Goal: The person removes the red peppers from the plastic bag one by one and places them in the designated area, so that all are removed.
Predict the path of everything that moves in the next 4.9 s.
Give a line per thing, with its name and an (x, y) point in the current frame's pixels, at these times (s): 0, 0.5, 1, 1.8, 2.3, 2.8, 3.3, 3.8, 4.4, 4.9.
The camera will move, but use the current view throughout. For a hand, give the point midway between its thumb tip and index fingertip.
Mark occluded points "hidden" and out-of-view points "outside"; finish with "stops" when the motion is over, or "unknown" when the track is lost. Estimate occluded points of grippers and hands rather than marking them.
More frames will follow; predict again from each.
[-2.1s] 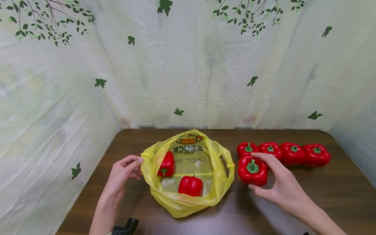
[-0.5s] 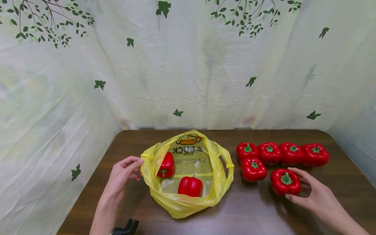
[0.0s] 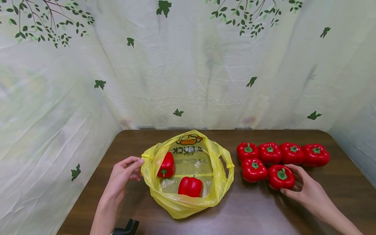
red bell pepper: (281, 178) (276, 173) (274, 172) stops
right hand: (275, 178) (272, 173) (275, 172) (250, 170) (227, 177) (207, 182) (191, 183) (187, 176) (184, 182) (183, 181)

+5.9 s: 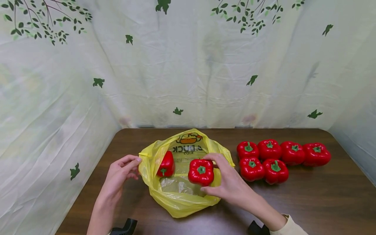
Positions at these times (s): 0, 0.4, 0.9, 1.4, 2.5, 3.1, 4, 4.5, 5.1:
red bell pepper: (201, 172) (212, 169) (228, 165) (250, 166) (297, 175) (310, 180) (305, 175) stops
right hand: (197, 173) (208, 170) (225, 166) (245, 166) (292, 173) (305, 179) (301, 174) (299, 172) (300, 165)

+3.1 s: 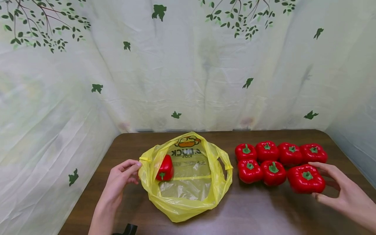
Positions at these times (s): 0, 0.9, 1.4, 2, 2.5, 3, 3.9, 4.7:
red bell pepper: (306, 179) (301, 174) stops
right hand: (302, 179) (298, 174) (297, 172) (297, 165) (279, 163) (253, 165) (217, 167) (193, 167)

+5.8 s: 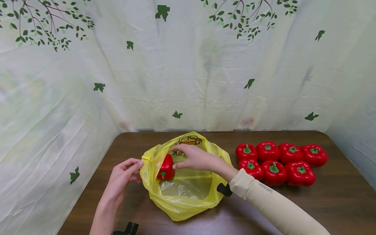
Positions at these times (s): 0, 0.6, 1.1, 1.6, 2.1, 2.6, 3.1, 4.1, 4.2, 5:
red bell pepper: (166, 168) (166, 168) (165, 167) (167, 168) (170, 164) (175, 162) (176, 163) (191, 172) (193, 174) (217, 177)
right hand: (166, 158) (163, 161) (161, 161) (162, 163) (168, 159) (171, 157) (174, 159) (190, 168) (192, 169) (217, 171)

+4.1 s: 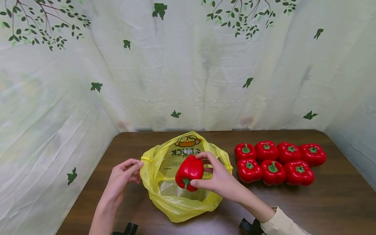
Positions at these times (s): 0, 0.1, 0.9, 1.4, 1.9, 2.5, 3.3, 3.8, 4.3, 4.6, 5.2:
red bell pepper: (190, 173) (192, 174) (216, 177) (242, 178) (266, 180) (296, 177) (337, 179) (338, 178) (338, 178) (335, 179) (333, 180)
right hand: (188, 168) (190, 169) (216, 171) (242, 172) (266, 175) (298, 172) (341, 173) unknown

